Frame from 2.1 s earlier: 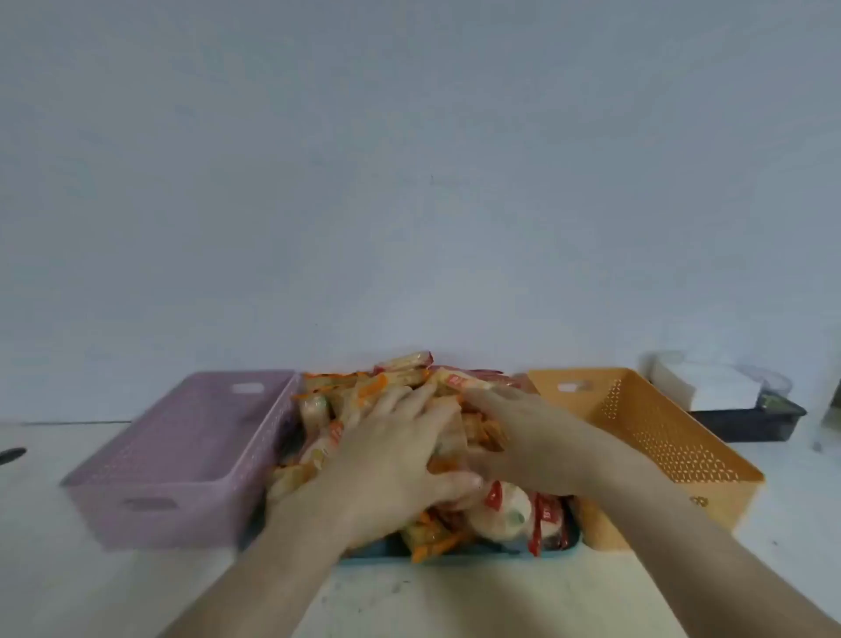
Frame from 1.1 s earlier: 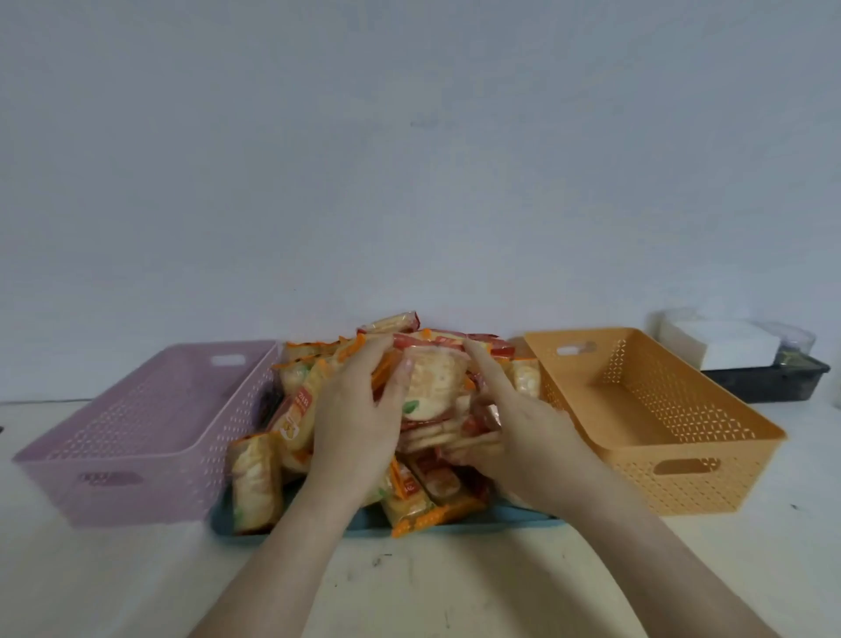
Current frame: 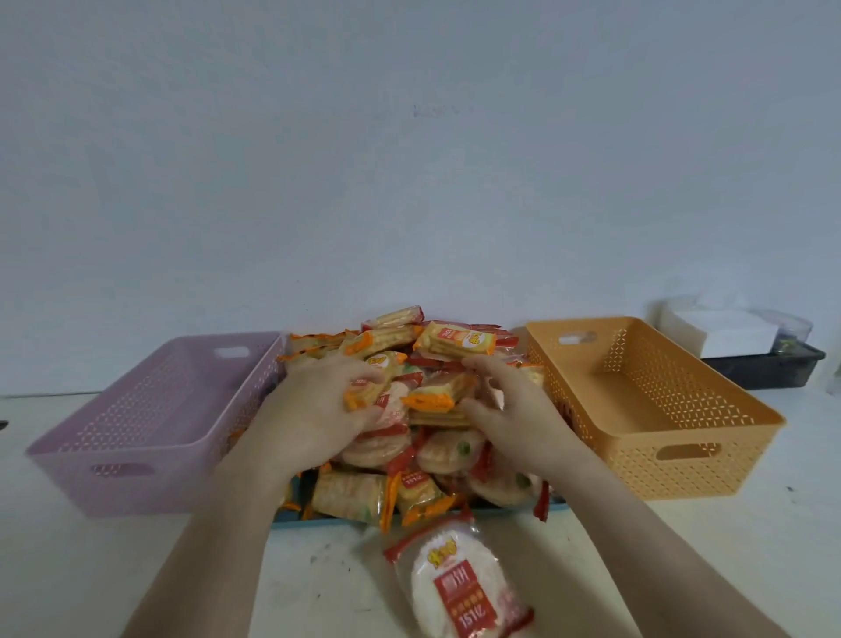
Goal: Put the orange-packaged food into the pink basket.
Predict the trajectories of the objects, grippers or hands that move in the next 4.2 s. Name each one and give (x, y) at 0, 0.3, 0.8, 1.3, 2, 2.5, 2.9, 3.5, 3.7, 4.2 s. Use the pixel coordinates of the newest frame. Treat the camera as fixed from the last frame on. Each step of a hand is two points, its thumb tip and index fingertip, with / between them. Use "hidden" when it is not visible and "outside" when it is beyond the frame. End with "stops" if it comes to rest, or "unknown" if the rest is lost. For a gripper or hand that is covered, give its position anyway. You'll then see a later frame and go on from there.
bunch of orange snack packets: hidden hidden hidden (410, 397) (398, 392) (422, 371) (213, 262) (173, 387) stops
left hand: (387, 405)/(395, 372) (399, 428)/(388, 359) (358, 352)/(341, 350) (406, 366)/(414, 340) (403, 380)/(410, 359) (440, 382)/(448, 344) (187, 244)/(201, 254) (181, 389)/(204, 379) (281, 462)/(304, 415) (303, 410)/(310, 366)
right hand: (461, 396)/(459, 350) (445, 416)/(431, 350) (466, 360)/(479, 348) (442, 529)/(420, 396) (427, 450)/(428, 369) (444, 331)/(407, 353) (204, 263)/(223, 271) (298, 396)/(312, 363) (369, 415)/(367, 362) (391, 368)/(378, 345)

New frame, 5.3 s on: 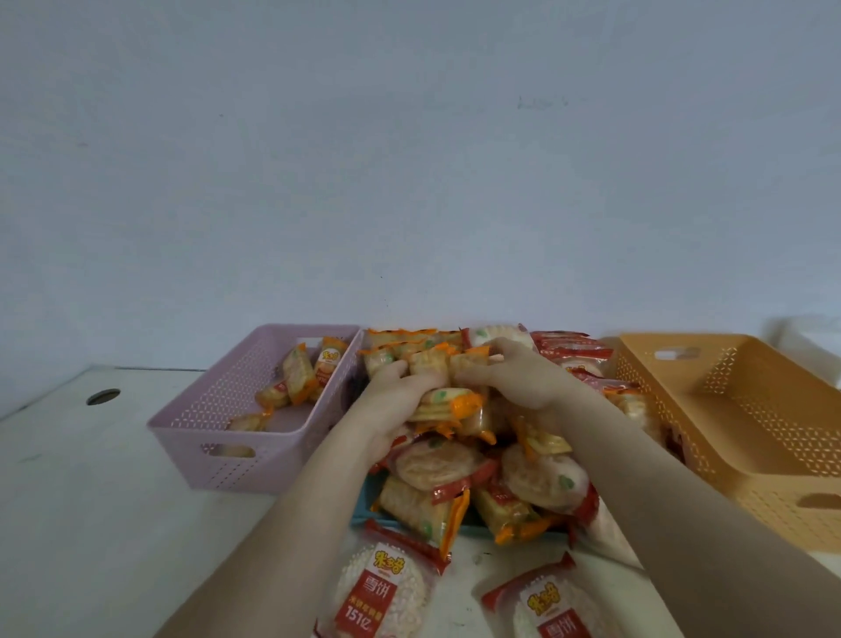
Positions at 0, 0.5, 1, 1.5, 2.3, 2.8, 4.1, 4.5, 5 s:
round red rice cracker packet: (555, 608) (555, 608) (555, 608) (555, 608) (555, 608) (555, 608) (555, 608) (560, 630) (520, 490)
round red rice cracker packet: (378, 589) (378, 589) (378, 589) (375, 539) (395, 364) (437, 474) hidden hidden hidden
bunch of orange snack packets: (447, 392) (309, 291) (280, 385) stops
bunch of red rice cracker packets: hidden hidden hidden hidden (559, 435) (521, 447) (792, 424) stops
long orange snack packet: hidden hidden hidden (417, 441) (437, 565) stops
round red rice cracker packet: hidden hidden hidden hidden (648, 554) (648, 554) (648, 554) (603, 531) (600, 378)
left hand: (450, 374)/(438, 371) (288, 251)/(281, 238) (430, 512)/(426, 441) (405, 465)/(404, 438) (419, 362)/(405, 386) (490, 410)/(490, 434) (711, 542)/(705, 501) (625, 637)/(589, 511) (520, 429)/(541, 409)
right hand: (450, 372)/(463, 359) (302, 292)/(323, 250) (451, 514)/(418, 421) (457, 413)/(453, 438) (598, 393)/(610, 381) (576, 432)/(591, 428) (714, 471)/(682, 441) (628, 566)/(600, 505) (606, 367)/(620, 363)

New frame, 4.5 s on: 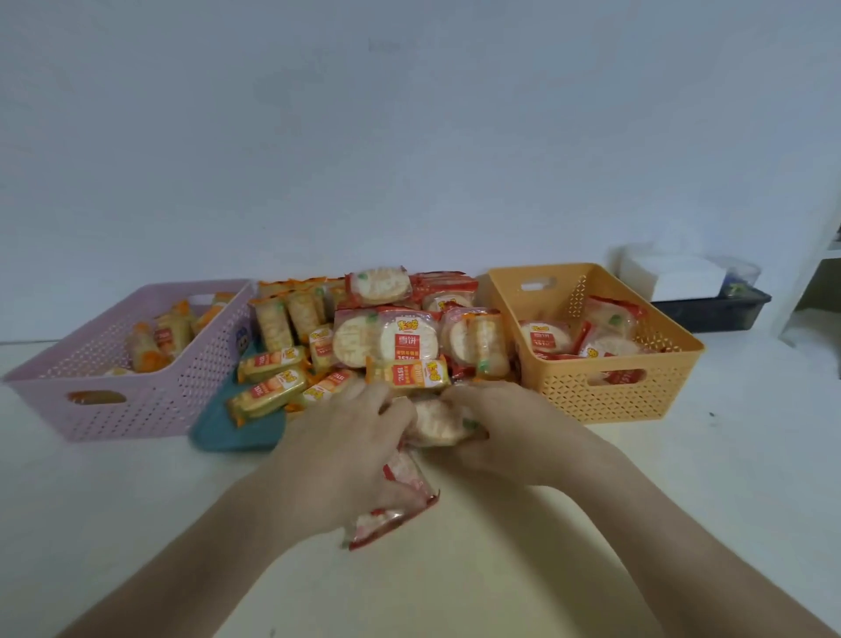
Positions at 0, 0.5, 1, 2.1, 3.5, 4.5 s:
round red rice cracker packet: (392, 497) (357, 391) (330, 380) hidden hidden hidden
long orange snack packet: (300, 468) (300, 468) (300, 468) (300, 468) (300, 468) (246, 408)
round red rice cracker packet: (436, 421) (440, 297) (439, 347) (579, 317) hidden hidden
bunch of orange snack packets: hidden hidden hidden hidden (386, 334) (249, 371)
left hand: (436, 491)/(421, 404) (353, 339)/(373, 321) (364, 344)/(338, 309) (560, 226)/(556, 226) (389, 325)/(395, 279) (277, 370)/(228, 314)
right hand: (454, 444)/(443, 403) (447, 287)/(463, 285) (449, 356)/(422, 310) (621, 257)/(637, 214) (547, 288)/(555, 235) (357, 337)/(367, 345)

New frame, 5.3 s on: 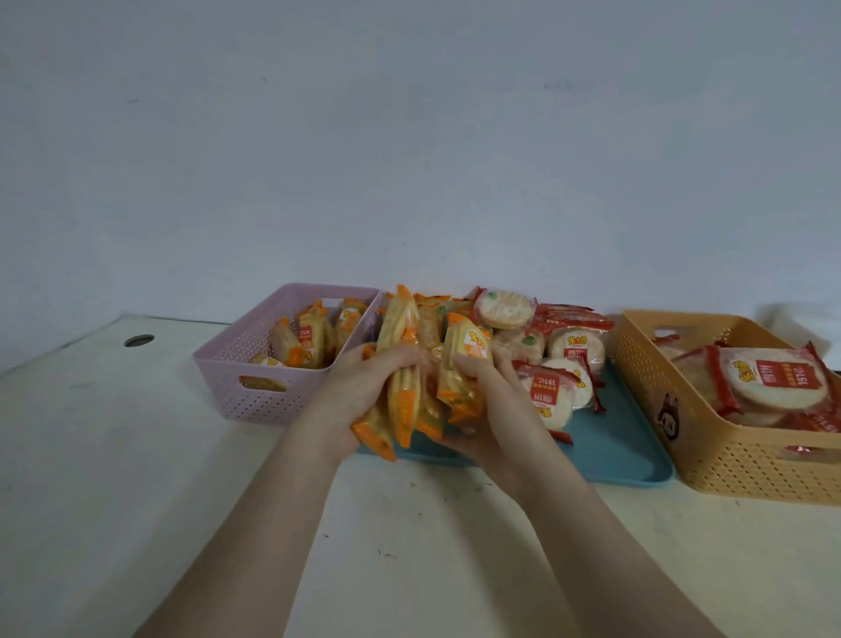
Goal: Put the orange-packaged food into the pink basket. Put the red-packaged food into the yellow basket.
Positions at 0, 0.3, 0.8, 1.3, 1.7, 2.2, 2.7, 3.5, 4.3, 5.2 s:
yellow plastic basket: (736, 408) (736, 408) (736, 408) (736, 408) (736, 408) (736, 408) (736, 408) (736, 408) (741, 405) (657, 404)
bunch of orange snack packets: (418, 375) (349, 288) (283, 331) (305, 329) (319, 342) (284, 343) stops
small bunch of orange snack packets: hidden hidden hidden (375, 353) (375, 353) (418, 353) (412, 357) (326, 285) (306, 314) (306, 314)
round red rice cracker packet: (773, 379) (773, 379) (773, 379) (773, 379) (773, 379) (773, 379) (773, 379) (773, 379) (773, 379) (709, 416)
left hand: (425, 355)/(422, 355) (350, 250)/(349, 261) (241, 265)/(253, 268) (317, 340)/(332, 330) (327, 326)/(336, 333) (419, 403)/(416, 383) (418, 409)/(407, 379) (333, 292)/(329, 258) (412, 338)/(405, 316) (641, 361)/(651, 382)
right hand: (449, 359)/(456, 336) (360, 276)/(380, 261) (295, 252)/(310, 262) (360, 330)/(340, 314) (382, 391)/(386, 338) (426, 372)/(422, 351) (405, 374)/(407, 353) (331, 294)/(337, 277) (666, 401)/(647, 371) (766, 391)/(759, 359)

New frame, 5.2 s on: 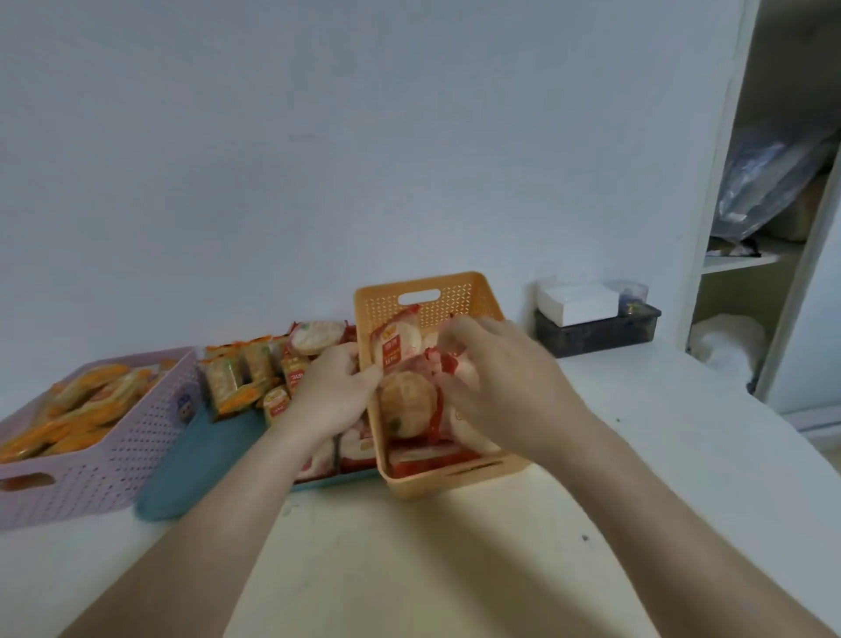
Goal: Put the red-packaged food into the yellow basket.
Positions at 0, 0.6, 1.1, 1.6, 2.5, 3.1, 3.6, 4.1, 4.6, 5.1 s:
yellow plastic basket: (436, 388) (428, 429) (425, 426) (418, 424) (401, 432) (388, 445) stops
round red rice cracker packet: (460, 388) (462, 407) (456, 408) (480, 431) hidden hidden hidden hidden hidden hidden
left hand: (381, 359)/(396, 374) (427, 462)/(422, 465) (418, 437)/(409, 455) (409, 389)/(424, 388) (399, 500)/(395, 482) (375, 465)/(392, 397) (359, 454)/(389, 375) (404, 460)/(387, 478) (405, 493)/(389, 392) (384, 524)/(402, 453)
right hand: (434, 362)/(432, 339) (458, 417)/(455, 373) (455, 394)/(446, 361) (486, 399)/(454, 391) (392, 429)/(436, 444) (384, 419)/(412, 431) (403, 406)/(385, 405) (369, 382)/(359, 352) (377, 407)/(352, 374) (409, 435)/(387, 402)

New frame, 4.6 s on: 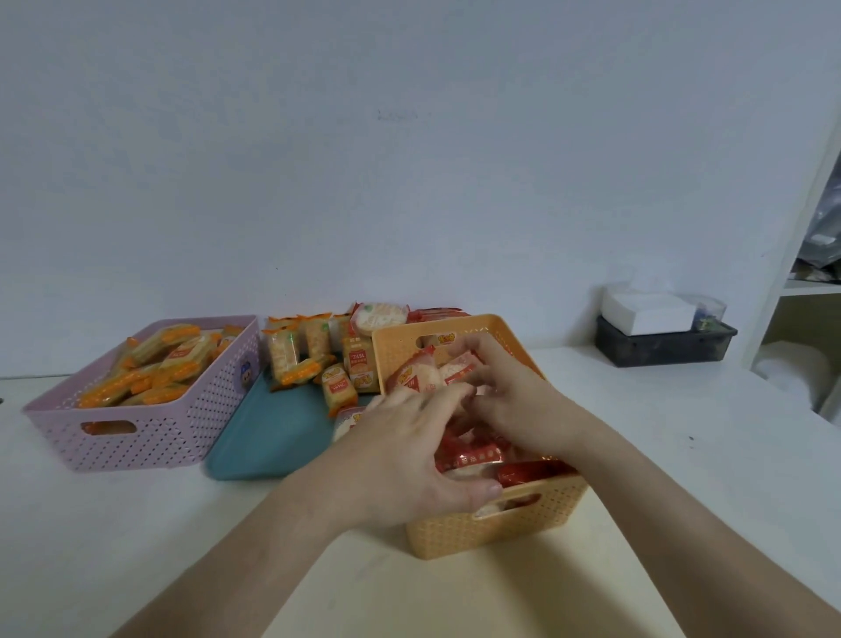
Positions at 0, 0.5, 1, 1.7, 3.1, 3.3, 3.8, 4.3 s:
yellow plastic basket: (473, 434) (473, 434) (455, 423) (465, 423) (473, 434) stops
round red rice cracker packet: (520, 361) (520, 361) (520, 361) (520, 361) (526, 381) (519, 381) (529, 361) (500, 407)
left hand: (502, 483)/(480, 380) (476, 510)/(486, 443) (488, 490)/(453, 411) (519, 489)/(484, 453) (452, 420)/(457, 403) (480, 445)/(455, 433) (518, 434)/(506, 442) (501, 463)/(488, 432)
right hand: (464, 393)/(442, 357) (488, 425)/(465, 390) (486, 434)/(446, 419) (487, 411)/(475, 381) (515, 380)/(512, 374) (510, 389)/(507, 384) (543, 332)/(530, 339) (494, 410)/(483, 380)

